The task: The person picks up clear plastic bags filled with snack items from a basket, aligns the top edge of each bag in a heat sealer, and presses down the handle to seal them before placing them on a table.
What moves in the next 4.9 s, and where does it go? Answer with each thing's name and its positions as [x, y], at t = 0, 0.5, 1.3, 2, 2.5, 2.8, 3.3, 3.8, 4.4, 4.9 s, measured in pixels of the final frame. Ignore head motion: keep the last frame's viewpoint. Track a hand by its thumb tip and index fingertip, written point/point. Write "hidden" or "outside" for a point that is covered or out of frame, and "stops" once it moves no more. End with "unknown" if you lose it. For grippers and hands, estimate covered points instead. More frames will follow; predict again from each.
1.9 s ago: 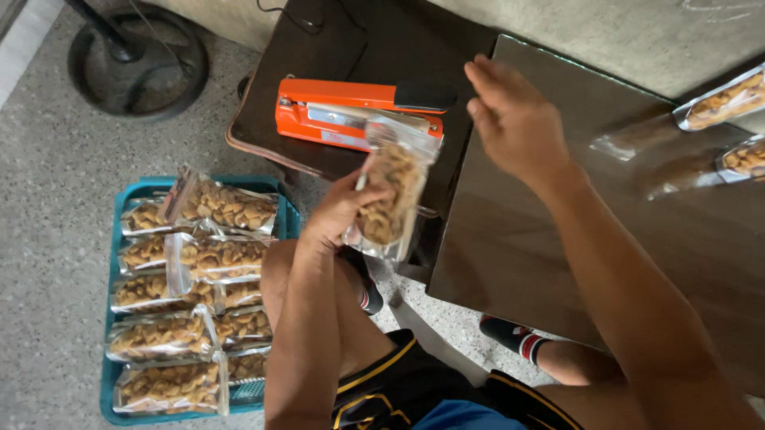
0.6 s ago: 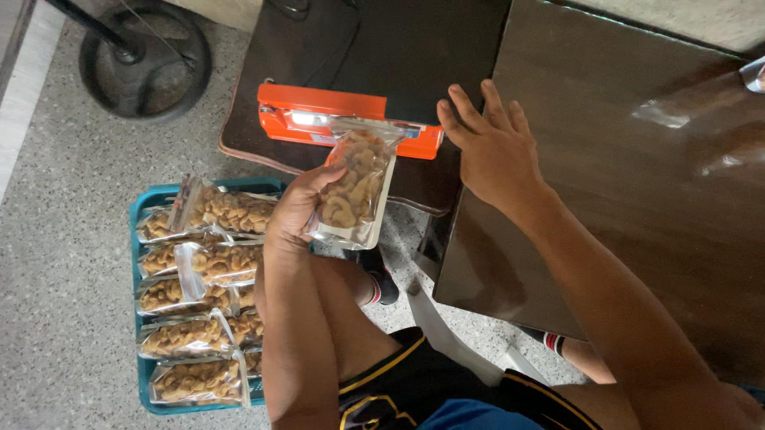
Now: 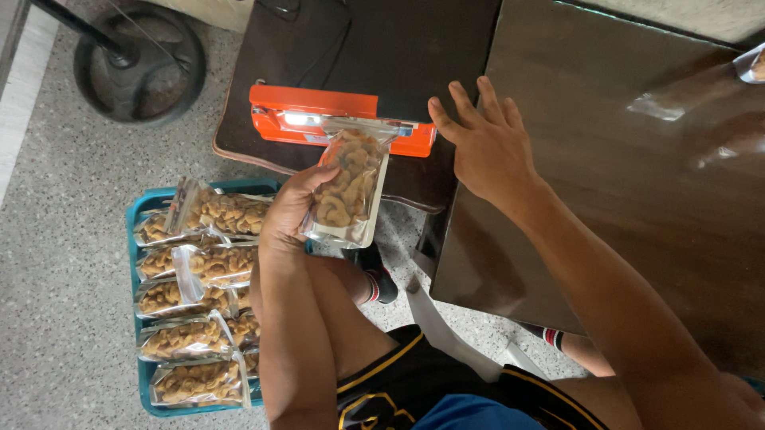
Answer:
clear bag of snacks: [351, 184] [372, 204] [411, 216] [210, 318] [218, 311] [211, 300] stops
clear bag of snacks: outside outside outside outside outside outside outside outside outside [669, 174]
left hand: [331, 169]/[349, 166] [364, 219]/[371, 173] [406, 248]/[398, 176] [234, 314]/[199, 308] [220, 323]/[204, 350] [193, 306]/[193, 302] [446, 165]/[454, 146] outside outside [729, 225]/[729, 150]
right hand: [465, 145]/[430, 103] [465, 140]/[430, 96] [451, 154]/[431, 137] [233, 302]/[187, 306] [256, 312]/[213, 310] [242, 308]/[180, 297] [473, 183]/[472, 127] outside outside outside

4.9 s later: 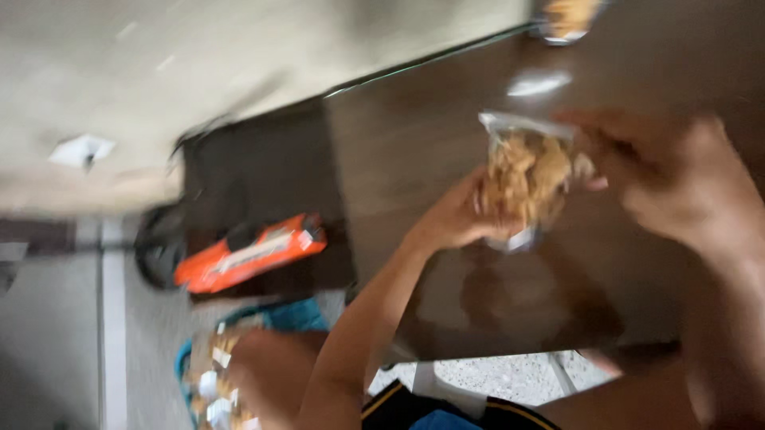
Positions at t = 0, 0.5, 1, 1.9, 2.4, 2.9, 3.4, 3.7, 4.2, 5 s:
clear bag of snacks: [527, 179] [369, 267] [301, 287] [297, 288] [294, 289] [291, 288] [304, 305] [306, 306] [294, 303] outside
left hand: [524, 223]/[514, 159] [330, 286]/[336, 258] [252, 302]/[270, 290] [247, 298]/[268, 286] [245, 296]/[266, 291] [251, 297]/[268, 287] [268, 343]/[277, 306] [280, 347]/[283, 303] [276, 348]/[254, 301] outside
right hand: [588, 136]/[571, 118] [349, 219]/[322, 186] [315, 238]/[273, 223] [337, 235]/[298, 218] [336, 234]/[299, 217] [336, 233]/[300, 215] [294, 264]/[268, 233] [300, 269]/[258, 259] [266, 283]/[240, 258] outside

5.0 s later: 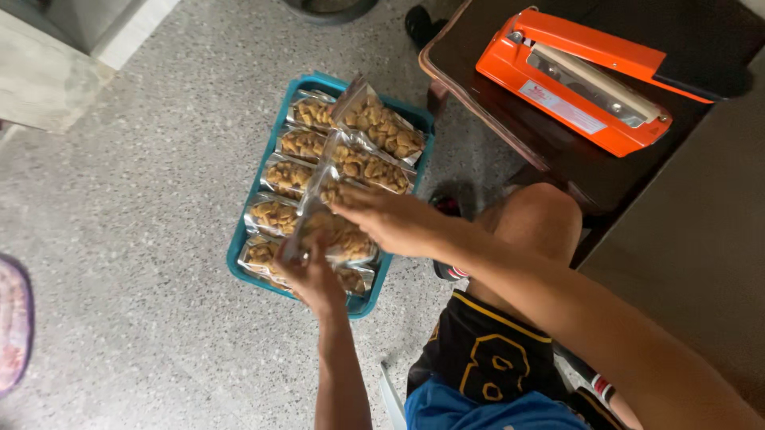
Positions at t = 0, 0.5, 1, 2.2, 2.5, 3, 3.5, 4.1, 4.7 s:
clear bag of snacks: outside outside outside outside outside [613, 193] [555, 149] stops
orange heat sealer with black handle: [580, 81] [580, 81] [580, 81] [580, 81] [580, 81] [580, 81] [597, 91] [586, 92] [591, 85]
left hand: [320, 235]/[296, 239] [322, 211]/[298, 211] [614, 150]/[619, 131] outside outside [638, 181]/[636, 178] [566, 114]/[580, 129] stops
right hand: [370, 228]/[337, 206] [378, 225]/[338, 198] [635, 173]/[646, 124] outside outside outside [731, 149]/[751, 79] [703, 169]/[714, 102] [693, 160]/[708, 101]

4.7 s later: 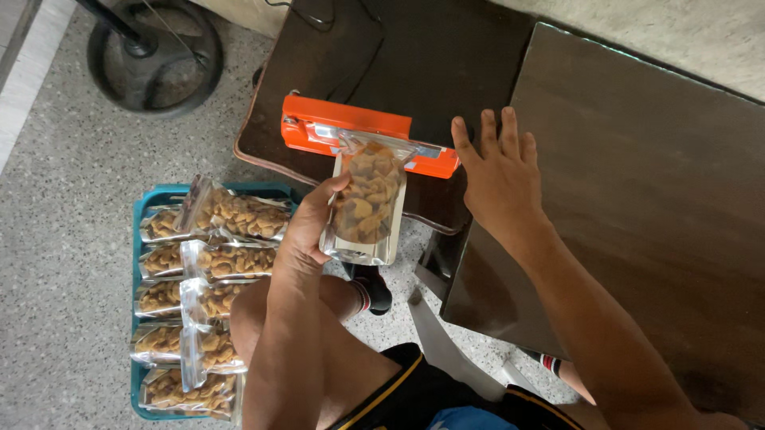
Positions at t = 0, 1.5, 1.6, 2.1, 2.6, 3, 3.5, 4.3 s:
clear bag of snacks: [367, 198] [382, 237] [382, 235] [378, 206] [380, 196] [380, 194] [382, 195] [465, 285]
orange heat sealer with black handle: [371, 135] [342, 145] [342, 145] [366, 141] [373, 134] [375, 132] stops
left hand: [343, 177]/[371, 178] [353, 229]/[382, 210] [355, 223]/[384, 213] [357, 183]/[385, 181] [356, 172]/[382, 172] [357, 172]/[383, 171] [359, 174]/[383, 174] [467, 295]/[445, 222]
right hand: [474, 169]/[457, 122] [451, 184]/[444, 147] [449, 178]/[444, 139] [486, 157]/[474, 99] [486, 170]/[473, 114] [492, 167]/[472, 113] [491, 169]/[473, 114] [521, 233]/[510, 205]

